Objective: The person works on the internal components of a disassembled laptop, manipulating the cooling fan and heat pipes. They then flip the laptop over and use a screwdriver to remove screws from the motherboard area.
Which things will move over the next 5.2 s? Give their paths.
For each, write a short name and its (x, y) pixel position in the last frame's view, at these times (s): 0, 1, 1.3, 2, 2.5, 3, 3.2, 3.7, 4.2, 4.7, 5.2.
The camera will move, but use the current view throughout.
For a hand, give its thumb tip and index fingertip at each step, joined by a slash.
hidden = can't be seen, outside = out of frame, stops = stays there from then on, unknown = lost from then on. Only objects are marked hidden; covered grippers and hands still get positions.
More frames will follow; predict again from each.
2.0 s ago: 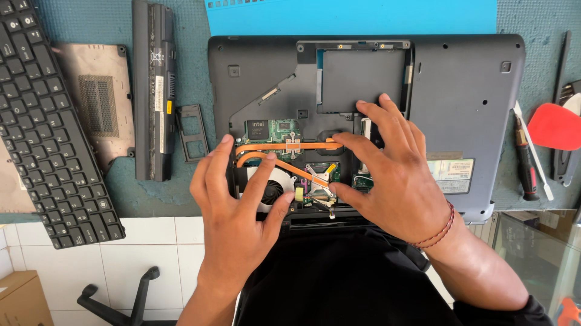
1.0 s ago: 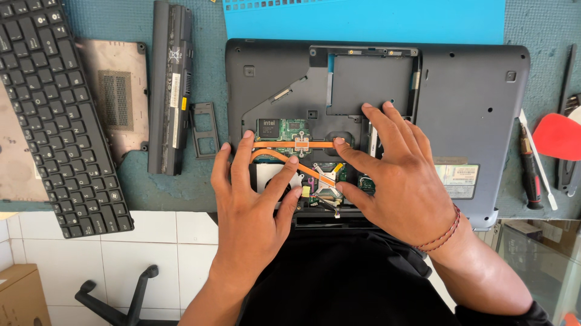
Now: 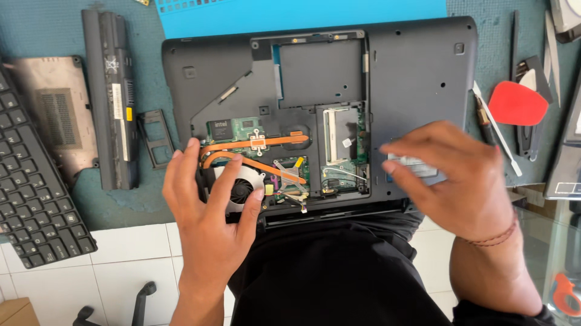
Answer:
left hand: (254, 188)/(241, 161) (299, 199)/(307, 210) (302, 209)/(300, 211) (294, 197)/(300, 211) (293, 203)/(310, 207) (310, 197)/(320, 202) (308, 196)/(320, 202) (320, 199)/(321, 198) (291, 228)/(246, 187) (204, 226)/(192, 219) (204, 230)/(195, 215)
right hand: (386, 162)/(385, 147) (338, 194)/(342, 202) (338, 190)/(343, 199) (332, 189)/(340, 197) (330, 190)/(341, 194) (344, 214)/(338, 204) (338, 206)/(338, 198) (341, 197)/(336, 196) (346, 195)/(334, 197) (407, 148)/(414, 131) (450, 169)/(461, 160)

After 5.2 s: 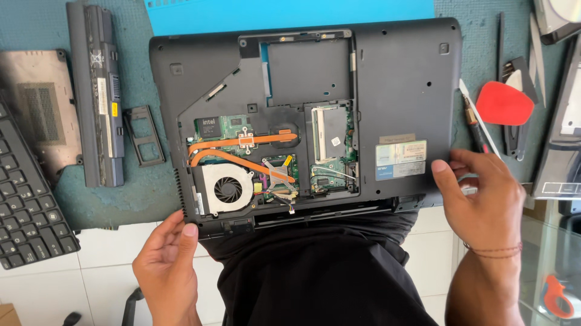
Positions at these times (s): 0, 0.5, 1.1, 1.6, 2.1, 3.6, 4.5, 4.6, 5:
left hand: (191, 226)/(183, 212) (200, 230)/(187, 214) (201, 227)/(187, 214) (202, 228)/(181, 217) (200, 221)/(180, 220) (261, 205)/(262, 205) (265, 210)/(266, 210) (265, 210)/(265, 212) (263, 204)/(262, 213)
right hand: (439, 164)/(450, 156) (433, 153)/(453, 153) (349, 201)/(349, 186) (291, 208)/(289, 202) (289, 195)/(284, 204) (283, 188)/(276, 188) (296, 194)/(289, 193) (296, 196)/(293, 197) (290, 208)/(289, 202)

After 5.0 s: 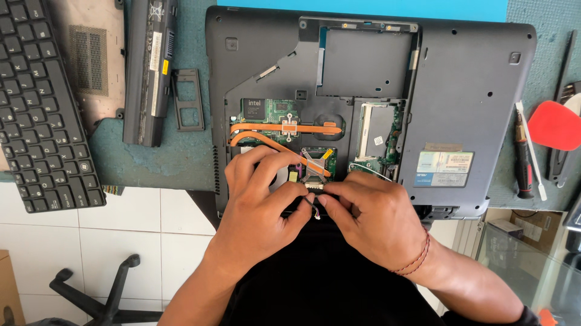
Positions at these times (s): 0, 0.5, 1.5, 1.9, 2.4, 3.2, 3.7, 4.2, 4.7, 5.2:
left hand: (303, 189)/(300, 198) (302, 183)/(305, 190) (291, 185)/(299, 191) (304, 184)/(304, 183) (298, 193)/(296, 193) (299, 191)/(300, 194) (299, 188)/(302, 193) (299, 193)/(298, 193) (305, 191)/(303, 191) (306, 189)/(307, 188)
right hand: (324, 198)/(324, 191) (347, 200)/(337, 192) (337, 209)/(328, 193) (331, 210)/(321, 191) (328, 215)/(312, 189) (375, 218)/(360, 176) (340, 196)/(329, 188) (345, 202)/(329, 197) (353, 235)/(330, 190) (337, 228)/(318, 192)

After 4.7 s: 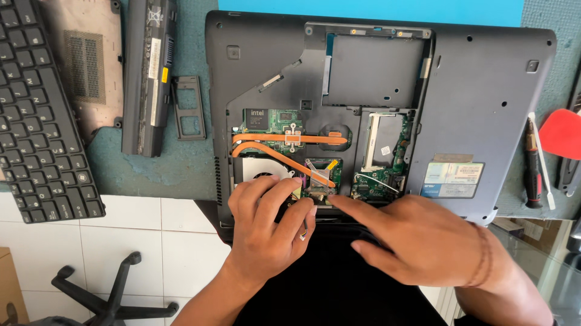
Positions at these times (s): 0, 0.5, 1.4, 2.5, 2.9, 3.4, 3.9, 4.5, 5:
partly disassembled black ASUS laptop: (370, 124) (370, 124) (370, 124) (368, 128) (368, 131) (361, 131) (375, 187) (449, 271) hidden
left hand: (308, 205)/(306, 203) (310, 202)/(310, 200) (312, 205)/(311, 204) (232, 214)/(213, 192) (244, 207)/(225, 178) (232, 191)/(222, 169) (212, 239)/(227, 207) (201, 313)/(219, 266) outside
right hand: (357, 246)/(333, 199) (342, 240)/(321, 202) (507, 150)/(533, 136) (458, 201)/(498, 189) (469, 211)/(498, 202) (479, 195)/(474, 203) (511, 254)/(504, 231) outside unknown

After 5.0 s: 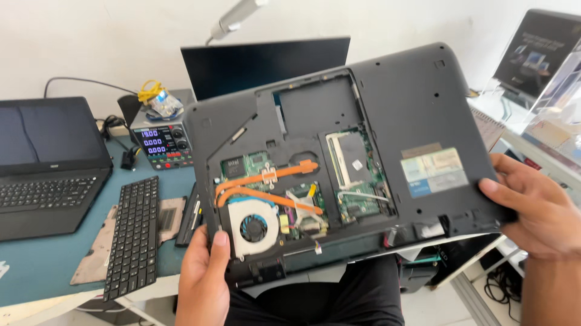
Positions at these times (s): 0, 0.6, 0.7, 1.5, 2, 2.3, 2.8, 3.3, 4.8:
partly disassembled black ASUS laptop: (343, 167) (289, 157) (285, 164) (304, 236) (306, 257) (308, 263) (308, 268) (314, 295) (288, 224)
left hand: (220, 233)/(233, 219) (220, 211)/(217, 209) (220, 219)/(213, 220) (223, 276)/(220, 259) (208, 274)/(228, 277) (207, 273)/(229, 279) (214, 279)/(226, 285) (229, 297)/(227, 278) (234, 203)/(212, 182)
right hand: (486, 182)/(469, 170) (381, 181)/(382, 170) (374, 188)/(375, 177) (374, 244)/(370, 227) (376, 253)/(373, 241) (394, 236)/(380, 244) (379, 245)/(370, 231) (381, 258)/(371, 231) (328, 184)/(338, 159)

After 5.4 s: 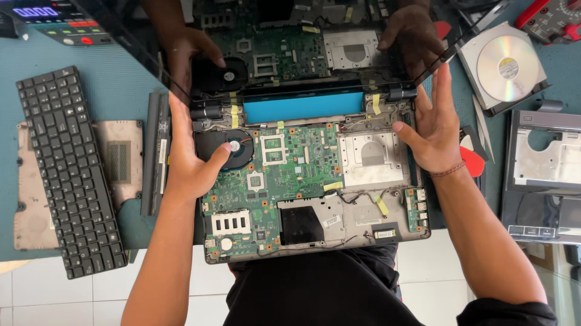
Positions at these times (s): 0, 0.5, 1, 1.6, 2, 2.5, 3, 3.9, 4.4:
left hand: (227, 139)/(173, 91) (237, 144)/(180, 90) (221, 144)/(201, 135) (329, 151)/(323, 126) (347, 147)/(339, 124) (346, 145)/(340, 123) (426, 201)/(426, 190) (454, 201)/(459, 174) (453, 189)/(456, 169)
right hand: (397, 123)/(444, 71) (396, 122)/(435, 75) (415, 108)/(423, 95) (407, 131)/(405, 127) (433, 172)/(437, 162) (460, 170)/(460, 165) (448, 188)/(447, 179) (480, 142)/(480, 140) (467, 128)/(472, 125)

